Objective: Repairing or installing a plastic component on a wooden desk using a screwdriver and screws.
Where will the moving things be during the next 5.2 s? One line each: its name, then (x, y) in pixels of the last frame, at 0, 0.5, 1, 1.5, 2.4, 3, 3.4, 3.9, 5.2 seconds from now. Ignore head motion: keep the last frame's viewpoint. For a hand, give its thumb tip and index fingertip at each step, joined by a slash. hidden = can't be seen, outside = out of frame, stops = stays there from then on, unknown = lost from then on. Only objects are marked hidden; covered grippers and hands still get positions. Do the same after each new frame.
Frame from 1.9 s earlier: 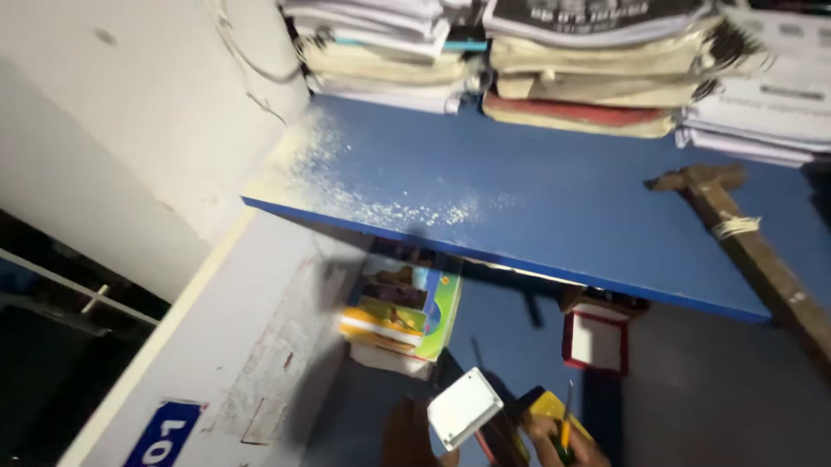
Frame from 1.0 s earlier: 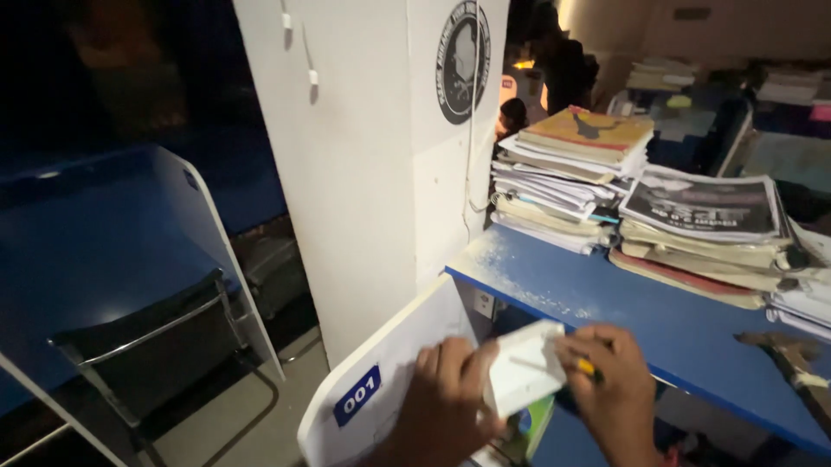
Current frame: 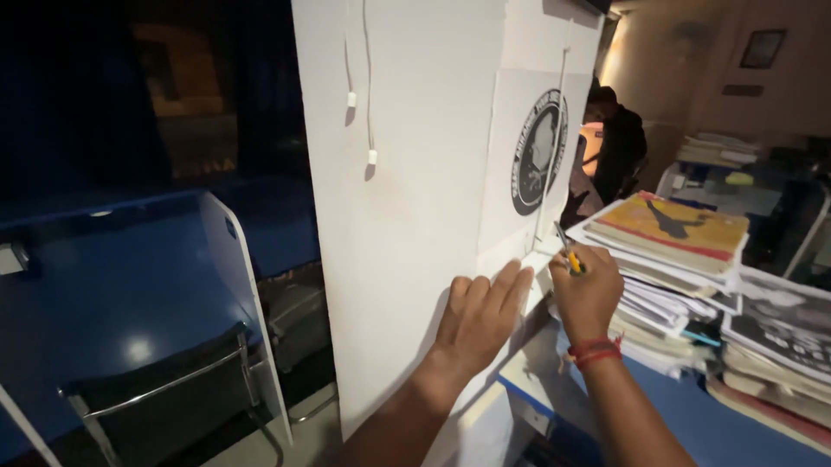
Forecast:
green and yellow screwdriver: (573, 261) (564, 257) (563, 253) (564, 253) (575, 258) (585, 255) (647, 277) (621, 271) (618, 253)
metal screw: (544, 253) (537, 251) (540, 249) (531, 243) (542, 244) (547, 246) (551, 245) (558, 244) (559, 243)
left hand: (505, 299)/(524, 266) (502, 297)/(518, 266) (505, 299)/(519, 261) (508, 291)/(514, 251) (511, 301)/(518, 252) stops
right hand: (558, 258)/(565, 254) (551, 259)/(558, 249) (552, 257)/(557, 249) (549, 250)/(555, 249) (555, 249)/(560, 247) (564, 257)/(584, 251) (665, 306)/(658, 280) (635, 293)/(636, 269) (640, 270)/(646, 255)

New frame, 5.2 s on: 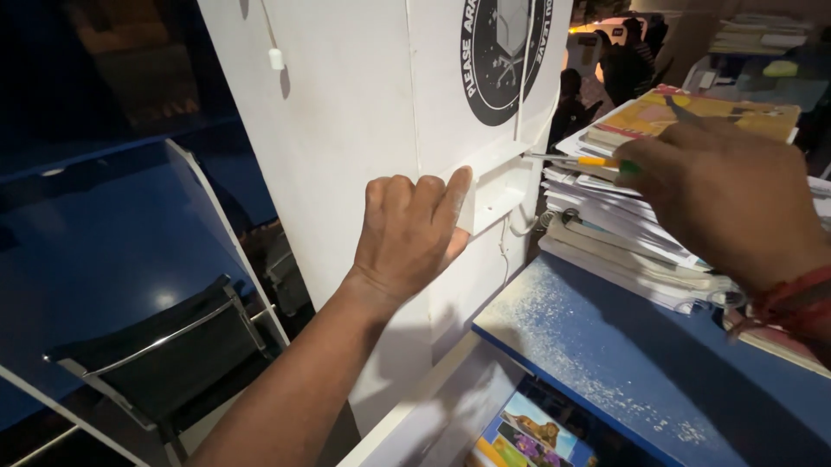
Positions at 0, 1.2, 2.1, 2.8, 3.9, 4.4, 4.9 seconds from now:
green and yellow screwdriver: (601, 162) (590, 171) (590, 168) (589, 176) (592, 173) (593, 184) (583, 178)
right hand: (628, 184)/(638, 162) (607, 181)/(629, 193) (615, 175)/(645, 176) (604, 195)/(626, 192) (604, 189)/(624, 190) (595, 195)/(620, 206) (604, 174)/(614, 198)

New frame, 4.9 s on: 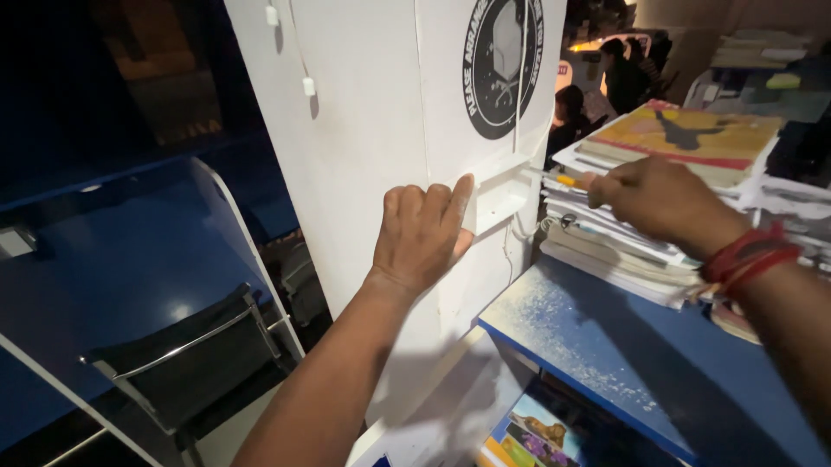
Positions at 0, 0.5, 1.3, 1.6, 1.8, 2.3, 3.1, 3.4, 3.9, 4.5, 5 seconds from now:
green and yellow screwdriver: (574, 183) (600, 226) (590, 184) (578, 186) (577, 186) (578, 173) (583, 178) (579, 175) (580, 178) stops
left hand: (458, 226)/(466, 175) (472, 227)/(469, 172) (484, 236)/(480, 174) stops
right hand: (591, 179)/(602, 201) (614, 241)/(618, 227) (604, 204)/(615, 181) (600, 207)/(596, 188) (594, 209)/(599, 189) (589, 190)/(609, 174) (594, 196)/(617, 182) (600, 172)/(622, 182) (593, 178)/(622, 195) (583, 190)/(604, 204) (589, 192)/(613, 193)

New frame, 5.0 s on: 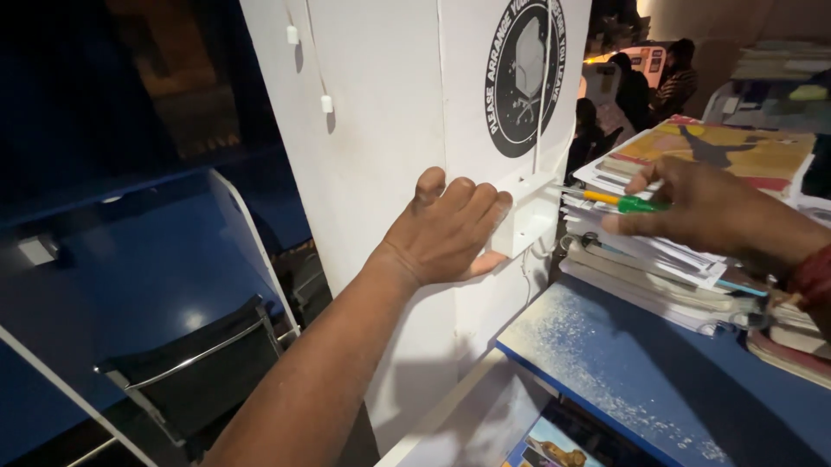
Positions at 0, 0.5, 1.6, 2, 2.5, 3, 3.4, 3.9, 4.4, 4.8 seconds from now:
white plastic mounting box: (527, 218) (528, 221) (510, 211) (509, 210) (513, 212) (517, 211) (516, 213) (515, 213) (517, 215) (512, 201)
green and yellow screwdriver: (610, 200) (612, 205) (603, 188) (603, 195) (602, 193) (604, 193) (609, 197) (597, 201) (592, 199) (604, 197)
left hand: (505, 258)/(499, 198) (505, 262)/(501, 204) (503, 258)/(479, 202) (492, 249)/(479, 196) (495, 249)/(481, 197) (497, 250)/(485, 198) (498, 249)/(485, 196) (495, 250)/(485, 199) (496, 256)/(485, 204) (499, 247)/(484, 196)
right hand: (622, 210)/(648, 211) (624, 224)/(648, 215) (616, 209)/(636, 186) (613, 209)/(638, 202) (614, 222)/(625, 195) (626, 217)/(629, 189) (620, 206)/(641, 201) (613, 201)/(622, 217) (642, 231)/(611, 198) (639, 230)/(621, 198)

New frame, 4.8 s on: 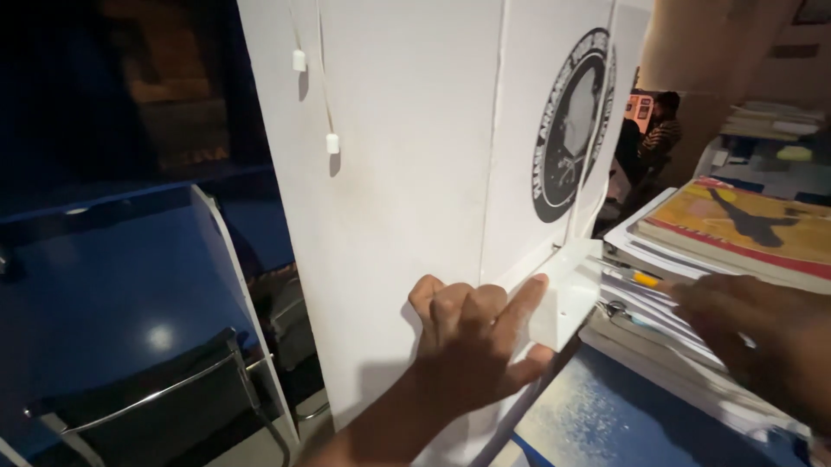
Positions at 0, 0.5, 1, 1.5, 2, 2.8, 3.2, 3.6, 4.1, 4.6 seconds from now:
green and yellow screwdriver: (652, 282) (648, 283) (649, 288) (636, 292) (640, 295) (646, 285) (641, 292) (629, 289) (643, 301) (639, 302)
left hand: (543, 343)/(533, 284) (530, 343)/(522, 284) (531, 344)/(524, 284) (525, 344)/(521, 287) (527, 344)/(524, 286) (524, 340)/(527, 285) (519, 340)/(524, 289) (523, 342)/(526, 290) stops
right hand: (694, 327)/(671, 285) (683, 325)/(673, 282) (670, 314)/(672, 288) (659, 310)/(660, 306) (666, 315)/(666, 302) (677, 321)/(682, 290) (666, 312)/(680, 293) (655, 308)/(659, 312) (651, 321)/(663, 300) (648, 308)/(649, 331)

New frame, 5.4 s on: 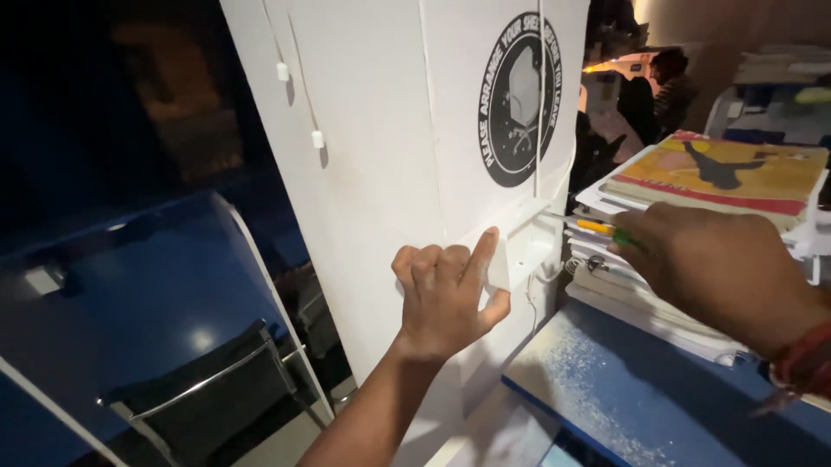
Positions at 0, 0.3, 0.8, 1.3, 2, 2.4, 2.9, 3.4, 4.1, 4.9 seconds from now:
green and yellow screwdriver: (604, 230) (613, 239) (605, 235) (605, 233) (598, 230) (595, 219) (599, 235) (602, 238) (597, 233) (586, 224)
left hand: (498, 289)/(493, 238) (498, 288)/(495, 233) (494, 288)/(493, 237) (497, 287)/(495, 237) (490, 284)/(489, 232) (490, 281)/(489, 232) (489, 282)/(489, 234) (488, 282)/(492, 234) stops
right hand: (628, 260)/(631, 228) (627, 256)/(639, 245) (628, 259)/(634, 241) (631, 263)/(639, 242) (627, 250)/(622, 221) (631, 253)/(619, 213) (617, 249)/(622, 233) (611, 257)/(621, 240) (607, 239)/(623, 235) (638, 256)/(602, 219)

